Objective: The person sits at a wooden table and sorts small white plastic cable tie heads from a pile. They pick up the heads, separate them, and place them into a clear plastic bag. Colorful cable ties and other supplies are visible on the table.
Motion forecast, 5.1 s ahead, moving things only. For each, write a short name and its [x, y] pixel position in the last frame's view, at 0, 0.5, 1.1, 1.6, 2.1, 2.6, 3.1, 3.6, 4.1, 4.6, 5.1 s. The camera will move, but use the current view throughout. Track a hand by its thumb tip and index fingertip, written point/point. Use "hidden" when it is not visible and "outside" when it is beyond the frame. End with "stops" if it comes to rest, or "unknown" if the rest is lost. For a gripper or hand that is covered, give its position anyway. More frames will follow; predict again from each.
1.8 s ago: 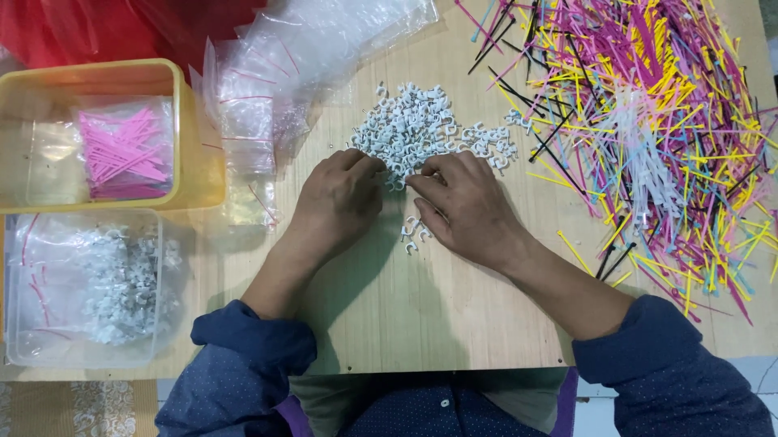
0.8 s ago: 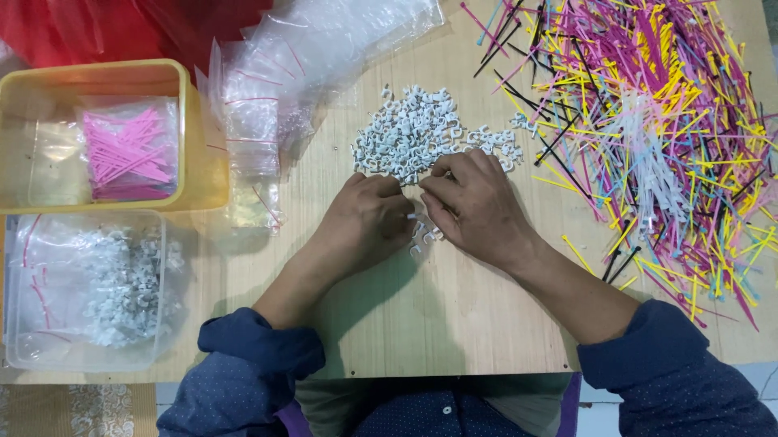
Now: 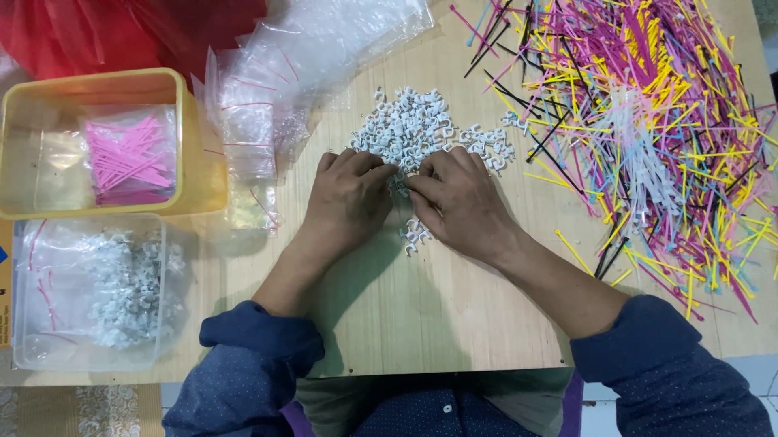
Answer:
left hand: [383, 185]/[394, 172] [389, 185]/[395, 181] [393, 174]/[387, 174] [396, 215]/[394, 206] [381, 211]/[377, 198] [372, 203]/[374, 193] [408, 235]/[405, 222] [395, 221]/[402, 204] [393, 202]/[394, 193] [385, 192]/[387, 191] [396, 194]/[403, 186]
right hand: [409, 191]/[408, 189] [415, 188]/[414, 187] [411, 193]/[415, 193] [421, 200]/[417, 200] [426, 209]/[418, 208] [416, 221]/[405, 221] [444, 197]/[422, 199] [440, 208]/[427, 218] [430, 228]/[419, 234] [459, 183]/[443, 181] [449, 202]/[446, 189]

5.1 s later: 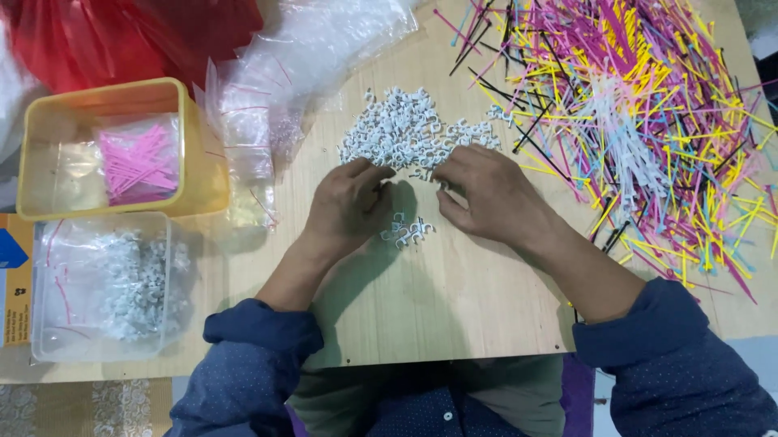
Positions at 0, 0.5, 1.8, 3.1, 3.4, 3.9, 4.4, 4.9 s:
left hand: [384, 186]/[390, 178] [385, 192]/[396, 182] [383, 175]/[384, 158] [384, 174]/[392, 164] [383, 176]/[386, 167] [374, 187]/[384, 175] [379, 215]/[386, 199] [391, 251]/[388, 212]
right hand: [435, 191]/[432, 179] [441, 204]/[427, 192] [429, 173]/[422, 154] [411, 181]/[406, 174] [411, 187]/[402, 177] [424, 197]/[413, 191] [421, 204]/[398, 194] [406, 231]/[397, 214]

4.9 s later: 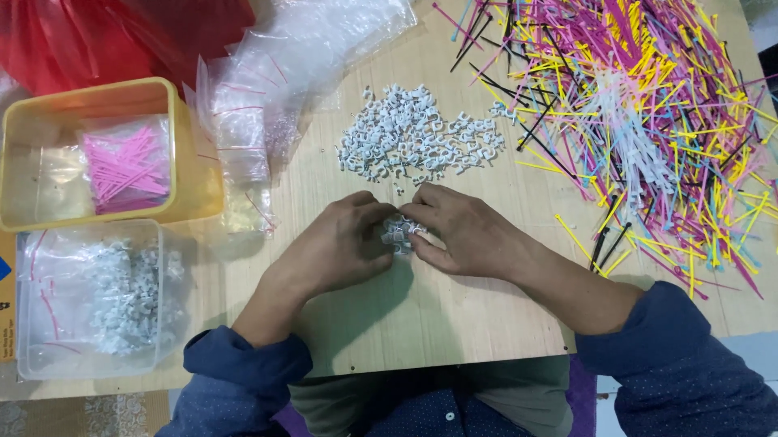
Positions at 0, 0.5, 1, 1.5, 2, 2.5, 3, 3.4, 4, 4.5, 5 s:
white plastic clip: hidden hidden hidden hidden hidden hidden hidden hidden hidden [421, 164] [419, 183]
left hand: [397, 259]/[392, 217] [388, 255]/[391, 226] [402, 188]/[408, 168] [398, 163]/[406, 147] [404, 168]/[413, 161] [395, 160]/[409, 154] [408, 167]/[414, 165] [416, 165]/[417, 165] [400, 164]/[407, 155] [408, 232]/[404, 215] [385, 203]/[401, 191]
right hand: [412, 237]/[401, 219] [416, 242]/[399, 219] [437, 181]/[433, 159] [438, 165]/[436, 160] [442, 158]/[439, 156] [446, 154]/[439, 144] [440, 169]/[434, 157] [429, 165]/[431, 154] [425, 168]/[432, 160] [421, 165]/[420, 158] [420, 185]/[418, 183]

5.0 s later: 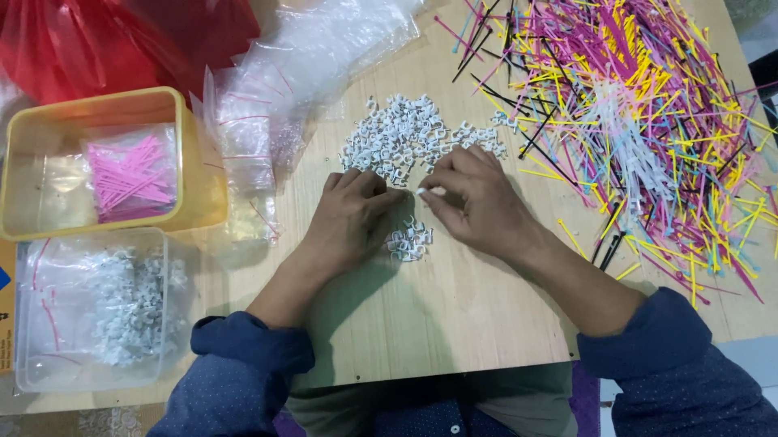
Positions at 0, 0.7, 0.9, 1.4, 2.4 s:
white plastic clip: hidden hidden [428, 176] [418, 191] hidden
left hand: [388, 211]/[403, 199] [378, 204]/[394, 186] [376, 203]/[392, 188] [378, 210]/[390, 195] [408, 229]/[399, 208]
right hand: [423, 193]/[421, 190] [433, 184]/[436, 171] [428, 179]/[432, 175] [419, 192]/[421, 188] [465, 185]/[462, 162]

